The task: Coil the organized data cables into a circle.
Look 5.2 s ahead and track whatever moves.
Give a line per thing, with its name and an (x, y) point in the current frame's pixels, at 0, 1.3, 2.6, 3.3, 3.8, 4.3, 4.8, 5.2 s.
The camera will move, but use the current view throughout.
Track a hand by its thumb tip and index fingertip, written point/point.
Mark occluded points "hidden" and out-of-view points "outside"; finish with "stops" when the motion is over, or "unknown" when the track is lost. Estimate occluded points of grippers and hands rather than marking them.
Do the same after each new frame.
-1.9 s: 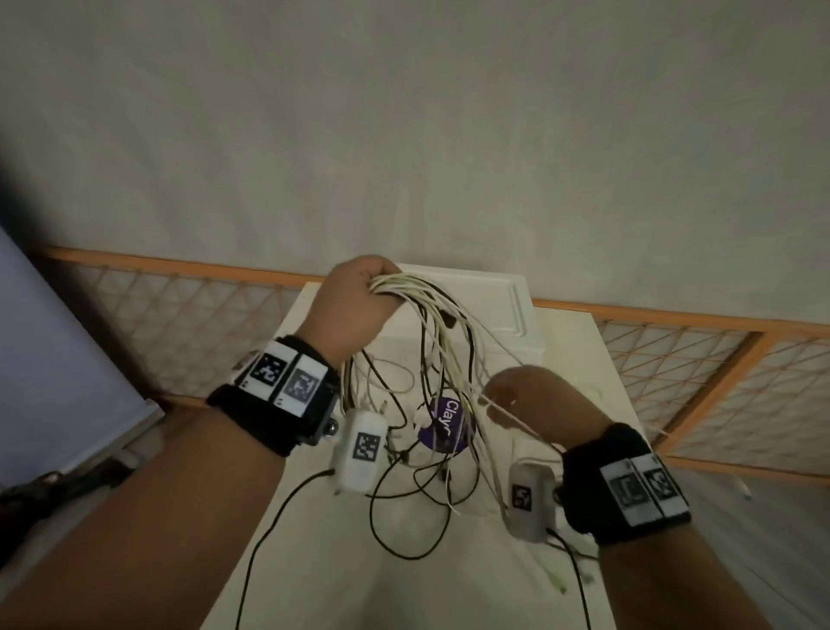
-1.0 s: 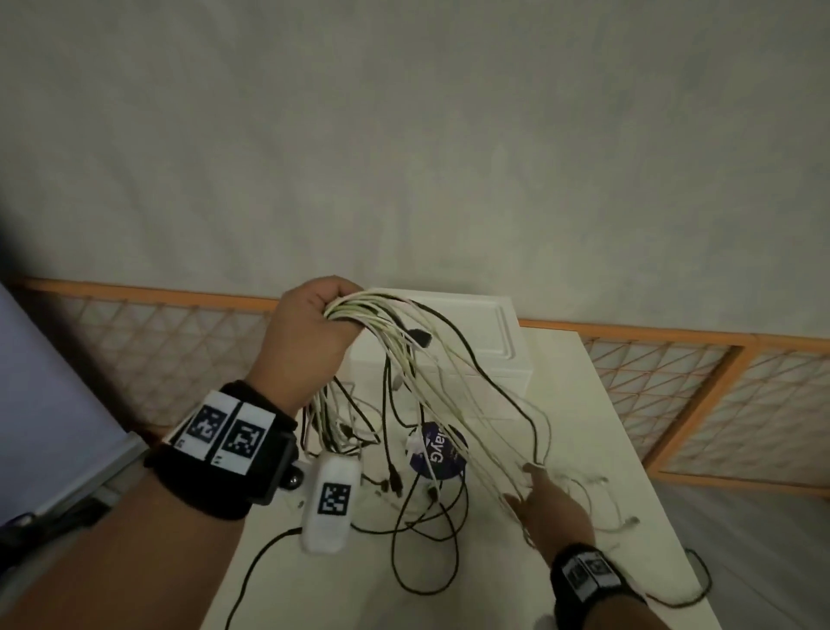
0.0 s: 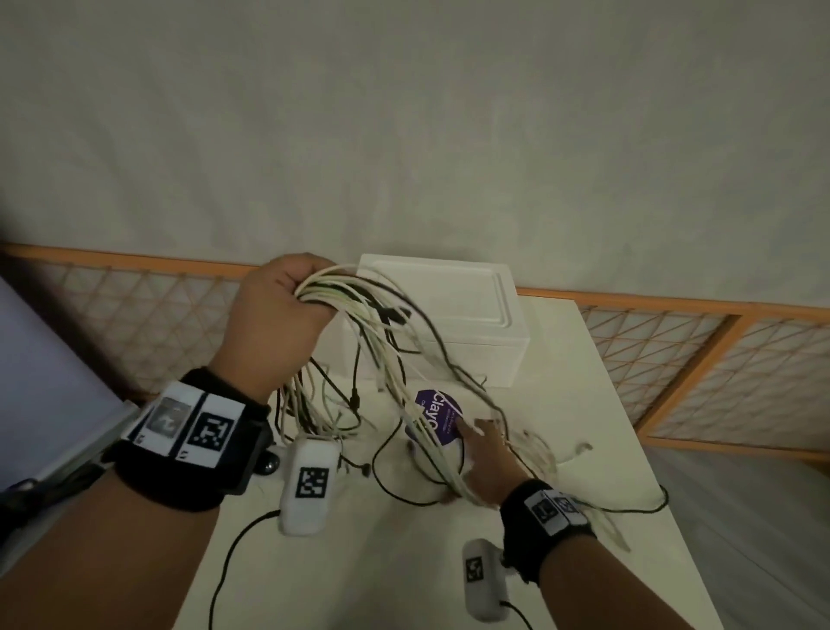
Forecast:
bundle of black and white data cables: (370, 322) (313, 265) (401, 363) (366, 327) (344, 287) (396, 325) (369, 339) (426, 389)
left hand: (339, 295)/(358, 283) (241, 224)/(253, 201) (380, 352)/(365, 371) (328, 296)/(336, 298) (281, 262)/(285, 260) (356, 288)/(359, 300) (317, 295)/(310, 322) (409, 395)/(412, 374)
right hand: (451, 473)/(453, 419) (487, 499)/(491, 464) (404, 373)/(416, 354) (431, 472)/(442, 412) (502, 471)/(498, 457) (431, 355)/(470, 301) (506, 492)/(511, 464) (429, 397)/(413, 299)

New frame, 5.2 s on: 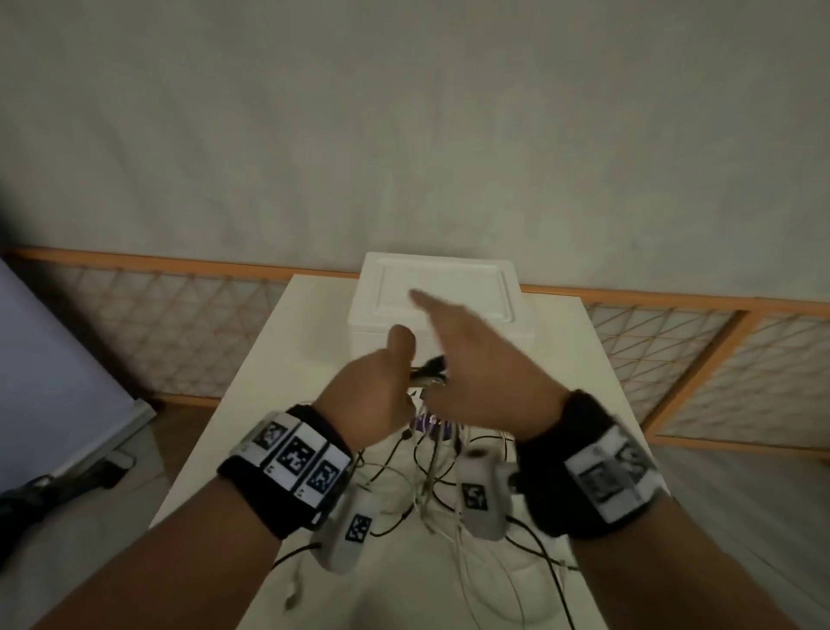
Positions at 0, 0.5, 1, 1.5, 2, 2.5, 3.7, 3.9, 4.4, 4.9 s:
bundle of black and white data cables: (428, 379) (402, 381) (380, 434) (417, 455) (456, 447) (334, 479) (373, 463) (395, 483) (476, 436) (401, 472)
left hand: (412, 386)/(415, 366) (390, 405)/(357, 407) (336, 365)/(334, 377) (273, 360)/(276, 378) (343, 348)/(339, 387) (363, 423)/(348, 442) (345, 373)/(352, 367) (355, 378)/(369, 374) (226, 376)/(294, 347) (213, 362)/(281, 342)
right hand: (431, 387)/(415, 291) (426, 366)/(443, 379) (383, 463)/(406, 457) (481, 497)/(515, 505) (345, 458)/(353, 406) (314, 334)/(303, 350) (360, 418)/(356, 356) (334, 431)/(329, 387) (314, 430)/(333, 407) (314, 411)/(325, 407)

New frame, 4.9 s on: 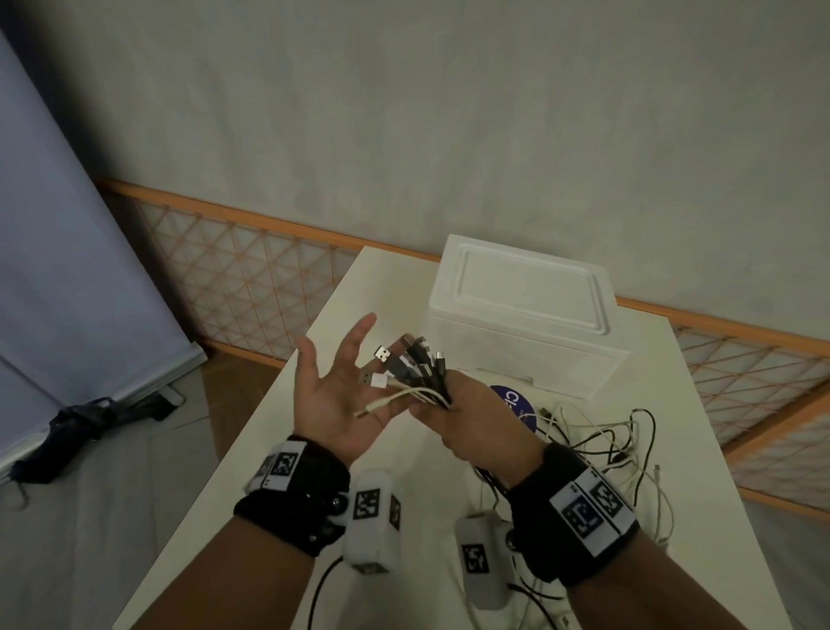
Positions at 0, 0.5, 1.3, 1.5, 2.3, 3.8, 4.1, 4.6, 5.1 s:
bundle of black and white data cables: (495, 483) (495, 484) (467, 492) (462, 492) (474, 493) (483, 472) (468, 476) (445, 477) (443, 473)
left hand: (320, 328)/(380, 317) (425, 421)/(417, 347) (375, 331)/(431, 344) (402, 342)/(423, 329) (410, 394)/(402, 368) (432, 389)/(421, 331) (466, 435)/(481, 400) (456, 406)/(457, 411) (465, 420)/(467, 423)
right hand: (408, 398)/(415, 394) (413, 395)/(422, 409) (413, 416)/(394, 423) (400, 437)/(402, 423) (380, 422)/(393, 404) (409, 398)/(421, 390) (382, 393)/(417, 366) (417, 356)/(411, 320) (418, 351)/(399, 338)

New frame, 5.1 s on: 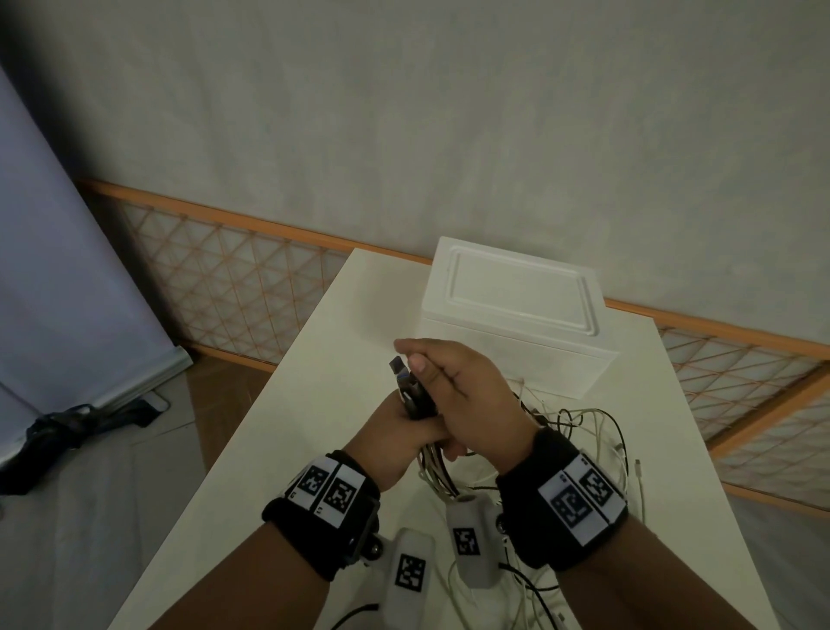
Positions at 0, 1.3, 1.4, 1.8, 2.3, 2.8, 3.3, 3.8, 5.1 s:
bundle of black and white data cables: (441, 475) (463, 451) (474, 452) (488, 443) (575, 427) (571, 427) (579, 426) (581, 425) (466, 458)
left hand: (462, 422)/(464, 425) (492, 355)/(487, 342) (519, 354)/(493, 332) (537, 346)/(503, 323) (442, 268)/(462, 271) (459, 317)/(480, 333) (457, 304)/(474, 329) (467, 313)/(471, 328) (454, 375)/(469, 369)
right hand: (415, 354)/(395, 341) (461, 389)/(457, 306) (465, 410)/(465, 330) (471, 381)/(453, 359) (448, 379)/(457, 383) (451, 380)/(450, 365) (455, 359)/(458, 340) (446, 350)/(444, 337) (399, 389)/(401, 330)

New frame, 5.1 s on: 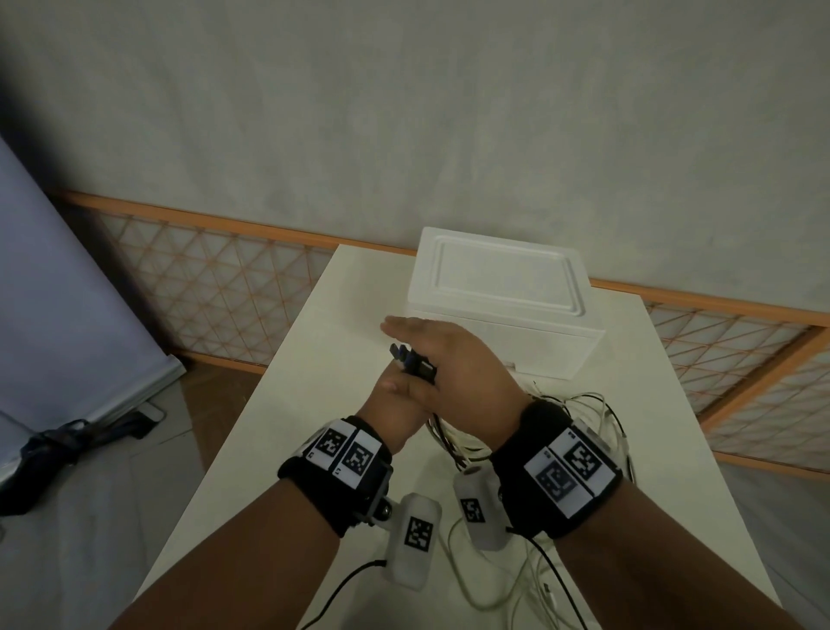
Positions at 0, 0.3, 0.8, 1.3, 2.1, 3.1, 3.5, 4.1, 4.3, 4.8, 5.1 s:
bundle of black and white data cables: (454, 444) (455, 448) (449, 440) (449, 464) (468, 451) (566, 415) (571, 429) (572, 425) (572, 427) (565, 423) (481, 459)
left hand: (439, 363)/(452, 356) (443, 369)/(451, 362) (446, 380)/(449, 361) (449, 385)/(451, 370) (466, 374)/(472, 368) (427, 331)/(439, 328) (431, 331)/(452, 341) (457, 361)/(457, 357) (443, 348)/(453, 337) (389, 299)/(433, 291) (456, 413)/(445, 328)
right hand: (383, 380)/(382, 321) (387, 373)/(391, 336) (396, 359)/(391, 343) (384, 393)/(372, 342) (419, 383)/(447, 287) (435, 384)/(436, 360) (432, 380)/(430, 366) (417, 386)/(409, 382) (407, 395)/(407, 396) (415, 404)/(429, 397) (419, 410)/(410, 403)

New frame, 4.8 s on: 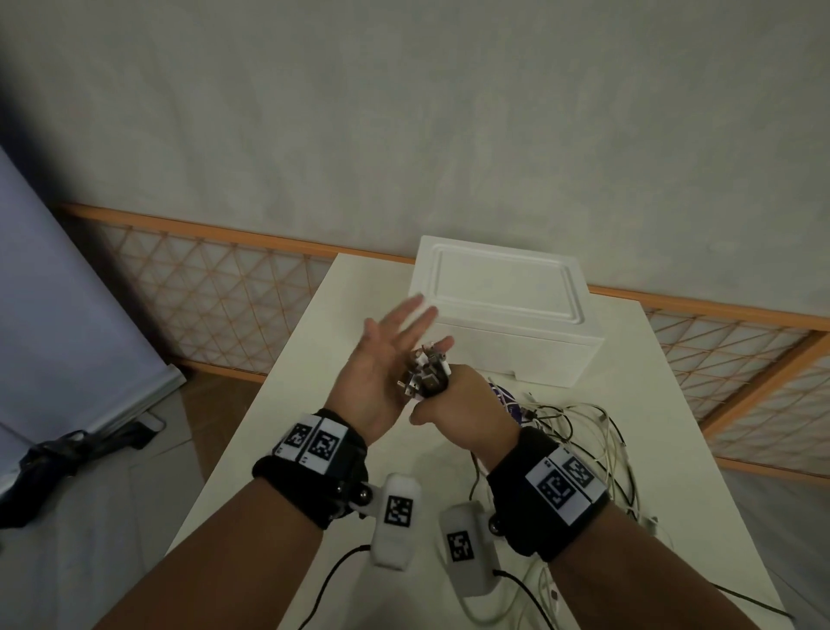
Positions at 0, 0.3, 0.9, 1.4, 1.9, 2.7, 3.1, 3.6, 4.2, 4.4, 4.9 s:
bundle of black and white data cables: (564, 435) (480, 472) (557, 436) (574, 434) (567, 446) (567, 464) (562, 467) (495, 412) (508, 442) (492, 435) (552, 443)
left hand: (385, 312)/(430, 303) (454, 426)/(443, 339) (429, 351)/(417, 336) (442, 420)/(461, 364) (439, 422)/(456, 380) (401, 413)/(403, 418) (423, 399)/(426, 395) (381, 365)/(385, 358) (346, 355)/(357, 345) (367, 346)/(377, 340) (395, 406)/(405, 394)
right hand: (413, 416)/(427, 409) (417, 423)/(407, 416) (404, 400)/(417, 418) (439, 413)/(435, 405) (440, 432)/(438, 423) (436, 450)/(432, 429) (442, 452)/(447, 440) (532, 449)/(534, 416) (574, 473)/(583, 425) (538, 455)/(561, 455) (437, 438)/(457, 442)

